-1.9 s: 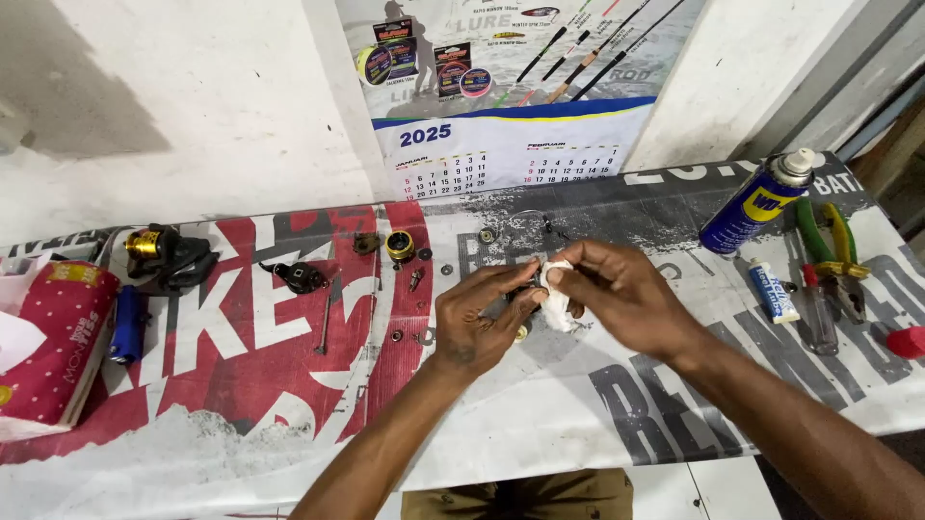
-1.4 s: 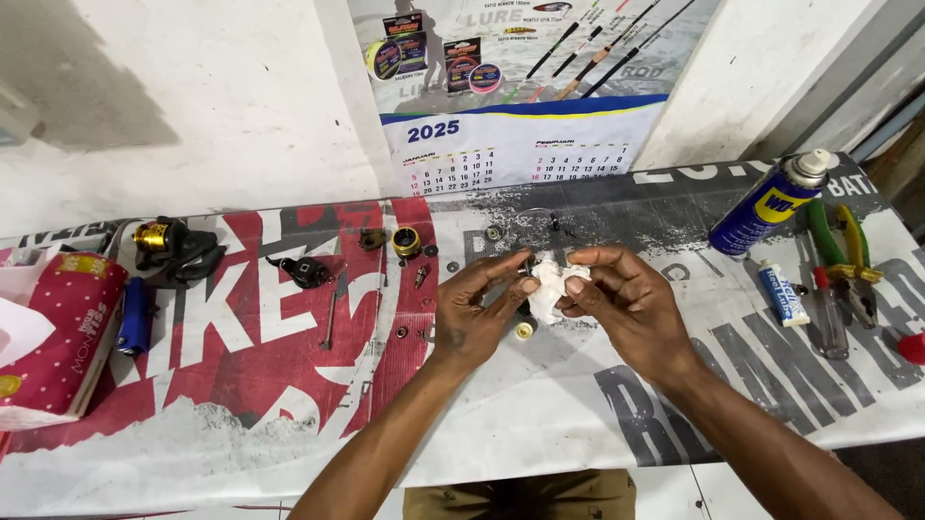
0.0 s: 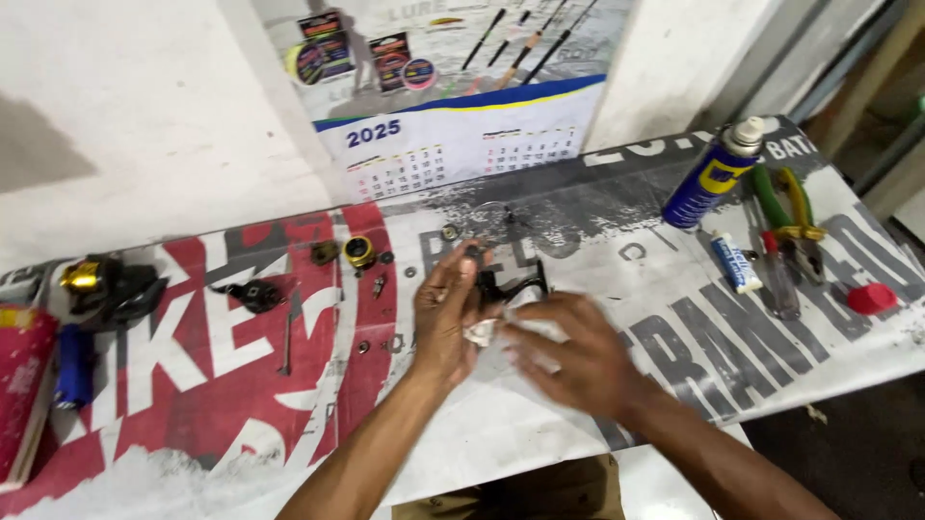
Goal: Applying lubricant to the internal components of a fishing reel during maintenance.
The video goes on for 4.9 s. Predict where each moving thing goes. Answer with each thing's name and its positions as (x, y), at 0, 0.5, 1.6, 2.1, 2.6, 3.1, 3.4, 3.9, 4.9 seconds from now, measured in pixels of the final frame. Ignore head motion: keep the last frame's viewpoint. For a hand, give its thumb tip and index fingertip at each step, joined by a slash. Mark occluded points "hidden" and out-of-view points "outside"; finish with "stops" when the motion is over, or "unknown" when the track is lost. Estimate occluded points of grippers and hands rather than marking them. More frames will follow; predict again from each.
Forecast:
white tissue: (481, 332) (466, 335) hidden (440, 311) (437, 308) (434, 304) (434, 309) (439, 308) (427, 309)
small metal gear with shaft: (474, 254) (467, 260) (445, 261) (438, 255) (439, 255) (434, 253) (429, 250) (443, 256) (420, 250)
left hand: (471, 262)/(474, 242) (460, 271)/(467, 251) (431, 268)/(445, 246) (429, 262)/(439, 243) (428, 264)/(442, 242) (423, 261)/(435, 241) (418, 259)/(431, 239) (434, 263)/(445, 245) (408, 258)/(424, 239)
right hand: (515, 349)/(500, 331) (596, 310)/(584, 293) (448, 312)/(433, 307) (448, 314)/(441, 305) (446, 316)/(429, 311) (444, 321)/(437, 307) (451, 320)/(443, 308) (448, 320)/(440, 310) (444, 332)/(429, 310)

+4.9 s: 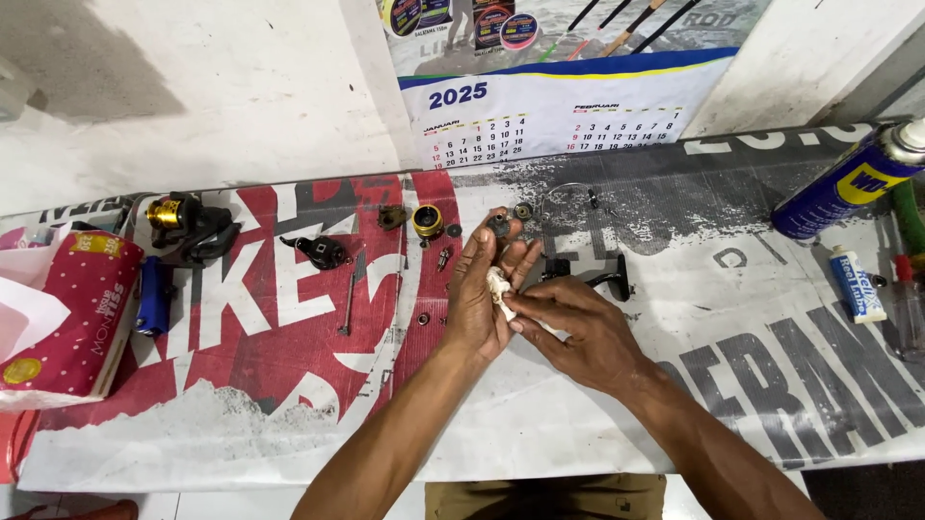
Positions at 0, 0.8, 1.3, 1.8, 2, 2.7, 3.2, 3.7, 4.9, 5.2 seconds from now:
white tissue: (499, 290) (504, 291) (508, 292) (499, 282) (500, 283) (502, 282) (478, 271) (484, 276) (498, 282) (499, 284)
small metal gear with shaft: (499, 227) (529, 236) (518, 232) (542, 248) (544, 249) (513, 229) (511, 230) (526, 239) (548, 252) (551, 254)
left hand: (487, 234)/(503, 216) (517, 245)/(534, 225) (505, 238)/(518, 220) (535, 257)/(546, 233) (538, 257)/(551, 233) (502, 239)/(517, 220) (500, 239)/(517, 219) (520, 245)/(524, 225) (548, 262)/(541, 233) (548, 264)/(544, 232)
right hand: (516, 319)/(505, 294) (532, 299)/(506, 292) (534, 289)/(520, 276) (520, 308)/(520, 290) (526, 301)/(521, 295) (514, 304)/(506, 288) (515, 310)/(505, 307) (561, 283)/(560, 269) (563, 254)/(566, 238) (574, 253)/(570, 234)

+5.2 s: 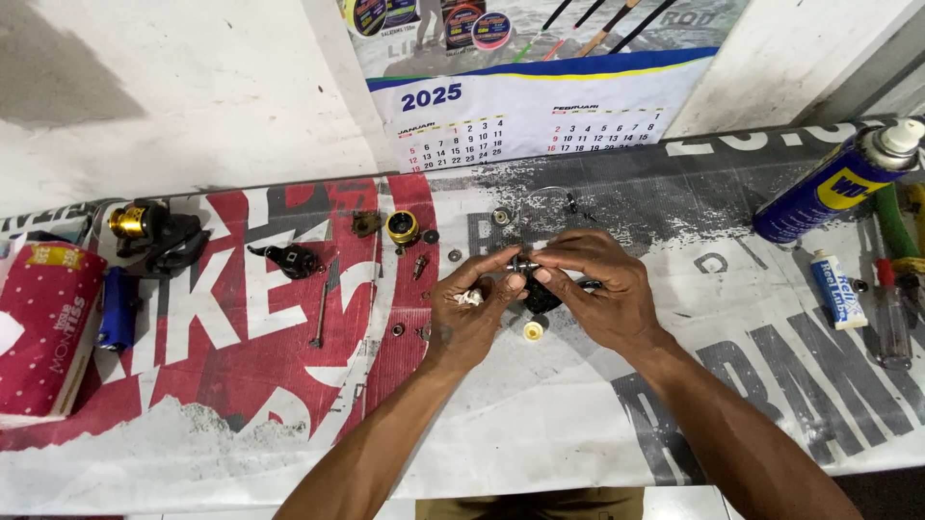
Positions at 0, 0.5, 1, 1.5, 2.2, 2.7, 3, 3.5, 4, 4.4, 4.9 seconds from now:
left hand: (518, 277)/(514, 243) (519, 274)/(521, 245) (516, 274)/(531, 253) (521, 280)/(524, 249) (522, 282)/(520, 250) (523, 286)/(521, 254) (525, 281)/(522, 247) (524, 282)/(521, 246) (522, 280)/(520, 245) (529, 281)/(526, 247) (519, 281)/(517, 244)

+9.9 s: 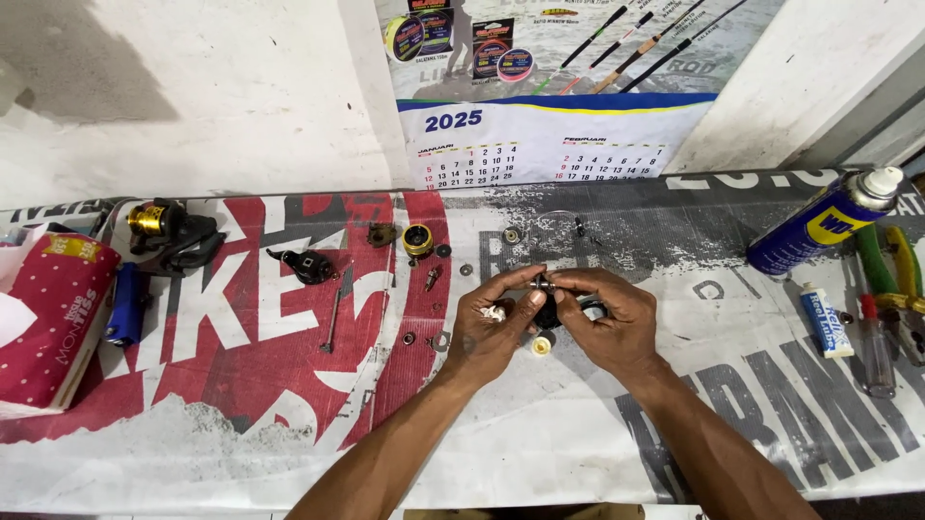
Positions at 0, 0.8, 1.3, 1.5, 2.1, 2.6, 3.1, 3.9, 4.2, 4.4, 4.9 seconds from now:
white tissue: (494, 312) (493, 313) (493, 313) (493, 311) (491, 310) (490, 309) (477, 299) (475, 302) stops
small metal gear with shaft: (543, 283) (544, 283) (543, 284) (542, 282) (540, 280) (541, 283) (528, 268) (521, 272) (516, 272) (510, 271) (515, 275)
blue and white reel lube tube: (825, 322) (825, 322) (825, 322) (825, 322) (825, 322) (825, 322) (825, 322) (825, 322) (825, 322) (825, 322) (773, 322)
small cream tube cap: (541, 347) (541, 347) (541, 347) (541, 347) (541, 347) (541, 347) (541, 347) (541, 347) (545, 365) (584, 367) (778, 294)
left hand: (539, 294)/(539, 267) (539, 293)/(538, 267) (537, 293)/(537, 266) (537, 294)/(537, 265) (533, 290)/(538, 265) (534, 294)/(536, 270) (515, 281)/(520, 256) (511, 280)/(517, 258) (504, 285)/(511, 267) (496, 284)/(502, 266) (503, 288)/(510, 270)
right hand: (557, 291)/(558, 278) (558, 288)/(558, 271) (560, 290)/(555, 275) (561, 286)/(553, 270) (550, 287)/(551, 269) (553, 286)/(548, 267) (558, 283)/(560, 255) (542, 374)/(541, 349) (548, 378)/(551, 361) (586, 382)/(587, 362) (780, 302)/(790, 289)

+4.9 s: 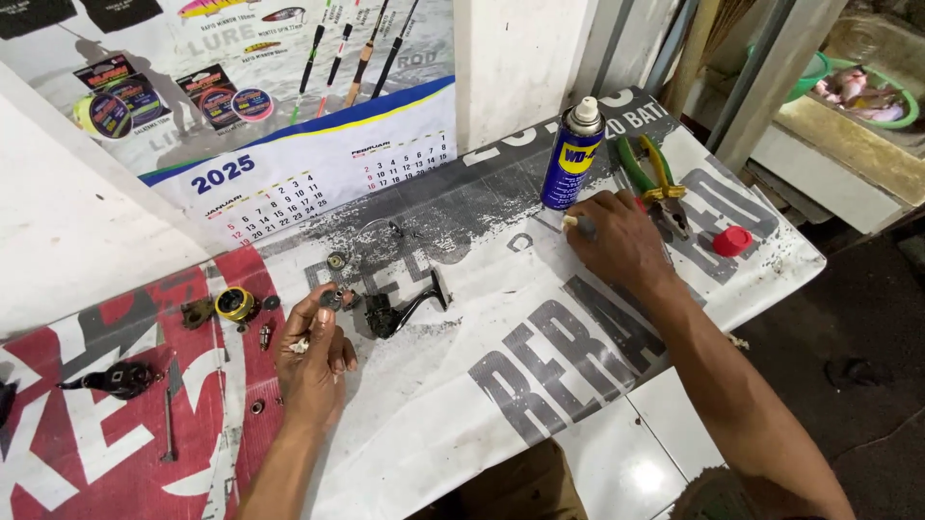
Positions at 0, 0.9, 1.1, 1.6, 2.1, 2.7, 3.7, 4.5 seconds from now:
blue and white reel lube tube: (564, 250) (451, 296) (380, 309) (372, 298) (378, 299) (379, 300) (461, 264) (575, 240)
thin toothpick: hidden (426, 296) (353, 303) (353, 294) (360, 294) (360, 293) (442, 265) (546, 226)
left hand: (324, 317)/(329, 296) (322, 307)/(326, 286) (312, 306)/(320, 284) (310, 304)/(316, 280) (306, 304)/(314, 278) (307, 304)/(315, 277) (324, 309)/(329, 288) (323, 305)/(328, 281)
right hand: (568, 230)/(572, 216) (431, 296)/(426, 276) (365, 324)/(357, 292) (356, 306)/(353, 286) (362, 304)/(368, 288) (363, 306)/(371, 290) (442, 273)/(456, 232) (563, 247)/(583, 203)

